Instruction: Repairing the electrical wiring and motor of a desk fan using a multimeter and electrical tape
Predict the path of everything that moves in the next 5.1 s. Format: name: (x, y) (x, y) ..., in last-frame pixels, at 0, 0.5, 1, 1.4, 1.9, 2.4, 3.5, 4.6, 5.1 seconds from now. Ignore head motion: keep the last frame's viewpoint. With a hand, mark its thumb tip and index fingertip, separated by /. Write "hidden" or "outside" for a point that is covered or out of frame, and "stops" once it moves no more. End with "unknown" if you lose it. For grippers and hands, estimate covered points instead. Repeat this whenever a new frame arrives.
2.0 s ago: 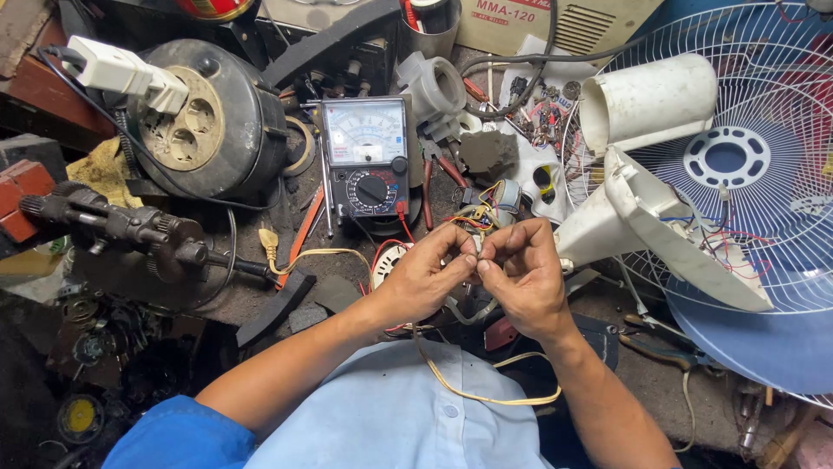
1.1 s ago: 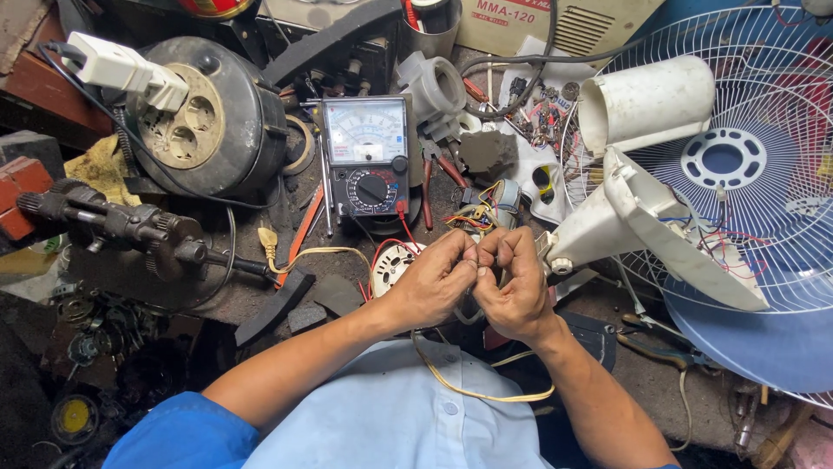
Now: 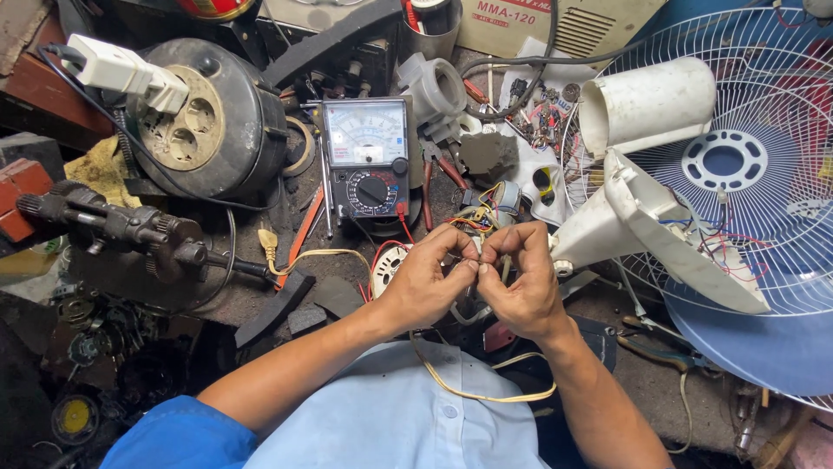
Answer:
round white slotted fan part with red wires: (393, 270) (392, 268) (396, 272) (389, 270) (391, 270) (422, 299) (427, 293) (424, 287) (422, 276)
left hand: (476, 263)/(473, 258) (473, 263)/(468, 257) (474, 266)/(470, 270) (467, 256)/(466, 257) (465, 269)/(462, 227) (448, 245)/(446, 236) (458, 249)/(443, 224) (455, 253)/(465, 245) (458, 253)/(441, 227)
right hand: (484, 261)/(503, 249) (479, 261)/(511, 246) (476, 266)/(502, 258) (478, 270)/(506, 247) (484, 256)/(512, 241) (490, 250)/(494, 236) (482, 257)/(468, 242) (481, 248)/(485, 236) (476, 252)/(478, 240)

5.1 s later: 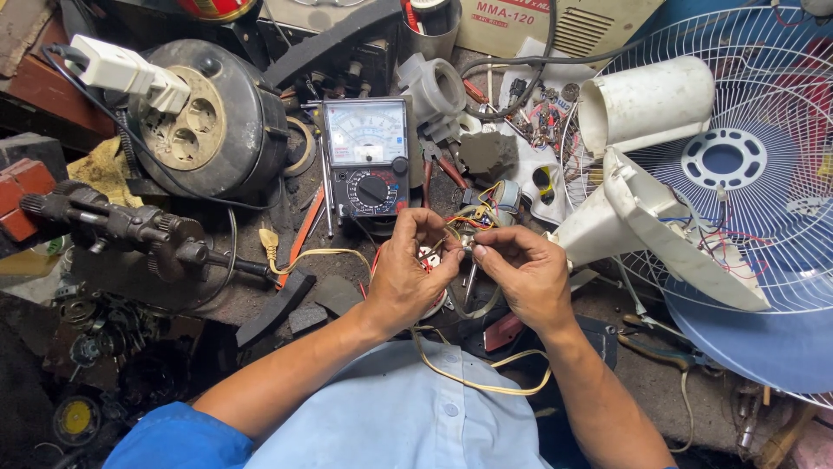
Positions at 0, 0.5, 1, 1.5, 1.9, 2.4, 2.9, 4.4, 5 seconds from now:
round white slotted fan part with red wires: (422, 274) (421, 273) (396, 270) stops
left hand: (458, 250)/(441, 225) (457, 252)/(438, 227) (465, 264)/(459, 247) (461, 255)/(445, 236) (466, 261)/(457, 248) (463, 254)/(448, 237) (464, 259)/(457, 249) (456, 259)/(449, 257) (461, 255)/(459, 245)
right hand: (476, 249)/(478, 237) (478, 253)/(476, 231) (483, 251)/(483, 265) (475, 255)/(480, 250) (485, 256)/(486, 271) (478, 259)/(489, 253) (479, 258)/(481, 267) (471, 258)/(478, 264) (482, 254)/(481, 257)

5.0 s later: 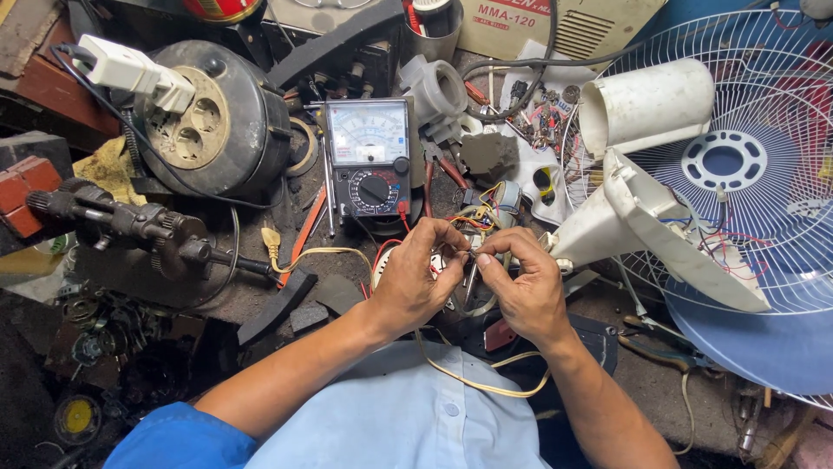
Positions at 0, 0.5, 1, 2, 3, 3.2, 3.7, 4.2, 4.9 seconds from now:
round white slotted fan part with red wires: (394, 271) (394, 270) (420, 273) (419, 273) (423, 274) (425, 285) (422, 287) (425, 293) (394, 268)
left hand: (462, 254)/(459, 243) (464, 255)/(461, 243) (460, 256)/(451, 236) (470, 266)/(473, 252) (471, 258)/(473, 252) (463, 250)/(467, 247) (438, 227)/(441, 223) (457, 243)/(452, 228) (456, 260)/(474, 241)
right hand: (482, 253)/(481, 256) (480, 252)/(478, 253) (463, 261)/(463, 246) (479, 258)/(480, 266) (484, 258)/(483, 241) (484, 255)/(479, 247) (500, 249)/(497, 243) (479, 259)/(476, 252) (486, 249)/(485, 247)

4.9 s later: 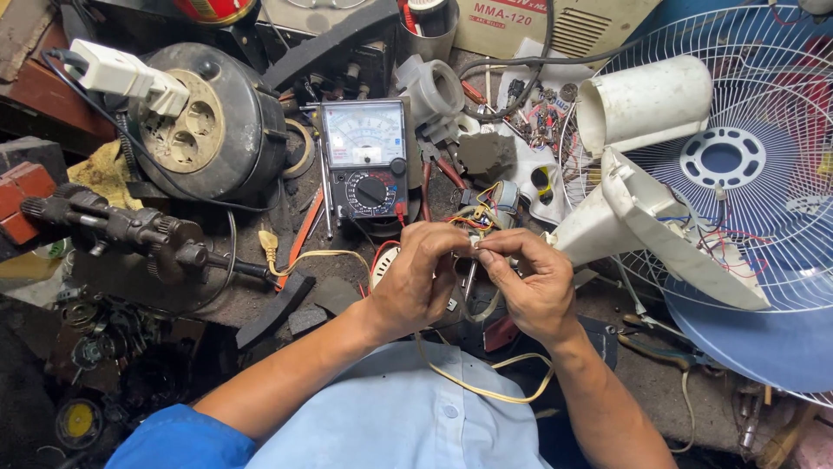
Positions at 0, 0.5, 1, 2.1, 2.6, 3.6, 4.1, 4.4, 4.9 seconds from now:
left hand: (453, 262)/(471, 242) (466, 256)/(470, 226) (462, 248)/(465, 243) (465, 252)/(459, 252) (462, 253)/(458, 252) (464, 254)/(461, 254) (472, 261)/(470, 259) (465, 254)/(462, 253) (463, 250)/(459, 256)
right hand: (483, 250)/(482, 248) (487, 249)/(483, 247) (493, 247)/(486, 245) (487, 251)/(485, 246) (487, 247)/(485, 233) (485, 261)/(486, 243) (485, 249)/(485, 273) (488, 257)/(490, 238) (476, 263)/(469, 247)

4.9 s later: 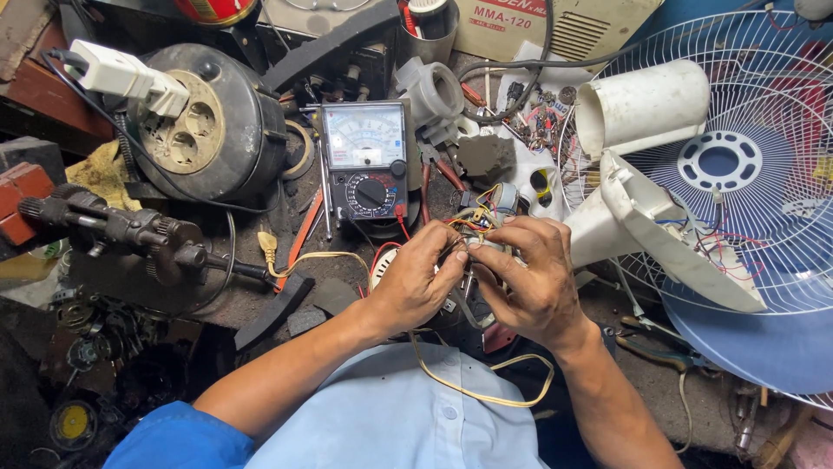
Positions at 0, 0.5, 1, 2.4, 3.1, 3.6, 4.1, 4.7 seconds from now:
right hand: (476, 264)/(469, 247) (488, 251)/(485, 275) (478, 260)/(478, 255) (486, 250)/(494, 264) (475, 261)/(482, 268) (481, 265)/(487, 256) (477, 262)/(475, 253) (478, 261)/(478, 255)

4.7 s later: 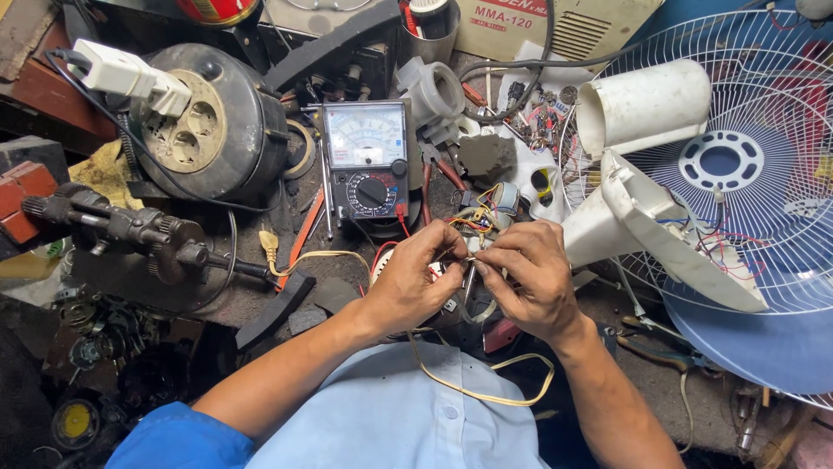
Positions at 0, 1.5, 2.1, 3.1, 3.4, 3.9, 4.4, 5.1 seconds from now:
right hand: (479, 261)/(479, 254) (477, 269)/(474, 245) (479, 261)/(476, 269) (484, 259)/(493, 283) (488, 269)/(495, 249) (478, 269)/(479, 266) (489, 265)/(493, 246) (484, 256)/(495, 285)

